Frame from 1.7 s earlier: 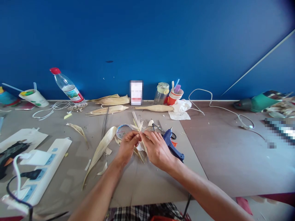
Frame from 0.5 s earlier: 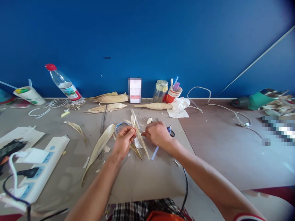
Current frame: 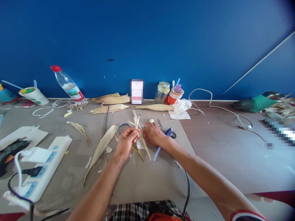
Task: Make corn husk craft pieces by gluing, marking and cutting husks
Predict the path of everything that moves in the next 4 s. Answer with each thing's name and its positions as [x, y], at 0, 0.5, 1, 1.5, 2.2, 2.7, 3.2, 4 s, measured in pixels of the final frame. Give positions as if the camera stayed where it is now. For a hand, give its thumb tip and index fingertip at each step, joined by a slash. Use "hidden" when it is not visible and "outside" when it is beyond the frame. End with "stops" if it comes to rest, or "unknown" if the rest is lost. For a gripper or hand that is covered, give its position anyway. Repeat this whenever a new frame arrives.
corn husk flower: [137, 125] [138, 124] [140, 126] [142, 127] [144, 128] stops
left hand: [138, 131]/[138, 132] [139, 132]/[139, 133] [141, 133]/[142, 134] [144, 135]/[144, 136] [146, 136]/[146, 138] stops
right hand: [146, 134]/[144, 136] [148, 136]/[149, 128] [147, 131]/[149, 131] [148, 132]/[150, 131] stops

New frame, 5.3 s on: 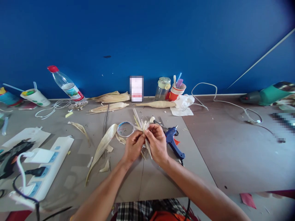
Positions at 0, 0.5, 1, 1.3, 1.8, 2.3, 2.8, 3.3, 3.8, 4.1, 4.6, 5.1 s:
right hand: [146, 130]/[150, 128] [146, 132]/[150, 128] [147, 133]/[151, 127] [147, 132]/[151, 127] [146, 133]/[151, 128] [151, 131]/[159, 119] [150, 135]/[157, 122] [151, 137]/[157, 123] [150, 140]/[162, 119] [152, 134]/[162, 118] [148, 140]/[148, 131] [151, 136]/[162, 122]

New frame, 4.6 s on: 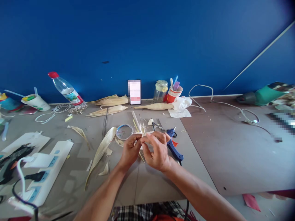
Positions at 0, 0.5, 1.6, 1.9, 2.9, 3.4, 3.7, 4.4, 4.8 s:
corn husk flower: [142, 131] [144, 131] [141, 130] [144, 131] [143, 131] [138, 127] stops
left hand: [143, 138]/[144, 140] [143, 138]/[145, 140] [142, 137]/[143, 140] [144, 139]/[144, 142] [144, 138]/[144, 141] [138, 134]/[138, 136] stops
right hand: [146, 143]/[145, 133] [149, 139]/[158, 125] [146, 137]/[153, 121] [146, 136]/[151, 122] [144, 137]/[150, 122] [162, 130]/[166, 130] [187, 141]/[189, 147] [173, 152]/[174, 141] [181, 148]/[181, 136]

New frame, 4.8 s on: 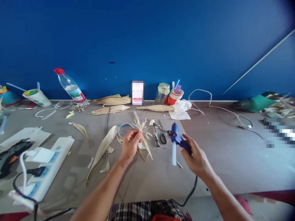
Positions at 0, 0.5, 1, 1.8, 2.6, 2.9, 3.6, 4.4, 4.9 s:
blue hot glue gun: [177, 137] [169, 135] [165, 134] [165, 137] [162, 139] [161, 139] stops
left hand: [142, 133]/[141, 134] [139, 132]/[139, 134] [139, 132]/[139, 133] [136, 129]/[136, 134] [138, 131]/[137, 137] stops
right hand: [181, 148]/[181, 137] [165, 146]/[161, 142] [162, 143]/[157, 143] [162, 147]/[157, 146] [158, 147]/[156, 148] [158, 147]/[158, 149] [158, 147]/[162, 150] stops

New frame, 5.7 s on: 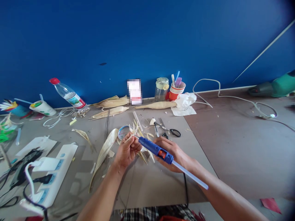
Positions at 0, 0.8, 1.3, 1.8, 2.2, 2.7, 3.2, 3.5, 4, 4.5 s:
corn husk flower: [134, 131] [132, 129] [128, 128] [129, 128] [130, 129] [135, 131] [134, 131] [136, 133] [137, 133] [138, 135]
blue hot glue gun: [157, 150] [171, 135] [168, 136] [171, 138] [169, 139] stops
left hand: [135, 135]/[133, 141] [133, 133]/[134, 139] [129, 132]/[132, 138] [129, 133]/[132, 136] [130, 134]/[132, 137] [134, 136]/[133, 139] [135, 136]/[134, 140] [137, 137]/[135, 143] [137, 138]/[135, 143] [139, 140]/[137, 144]
right hand: [156, 157]/[154, 151] [165, 143]/[165, 141] [169, 142]/[170, 137] [178, 144]/[175, 137] [176, 145]/[175, 137] [177, 140]/[176, 127] [144, 138]/[138, 135] [141, 140]/[137, 136] [138, 146]/[136, 147] [142, 142]/[142, 139]

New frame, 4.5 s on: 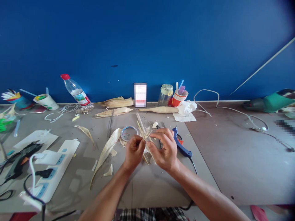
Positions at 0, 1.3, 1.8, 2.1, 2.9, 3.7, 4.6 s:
right hand: [151, 141]/[150, 138] [143, 149]/[141, 149] [158, 135]/[155, 124] [154, 135]/[151, 135] [153, 135]/[151, 136] [154, 143]/[153, 145] [151, 135]/[150, 139]

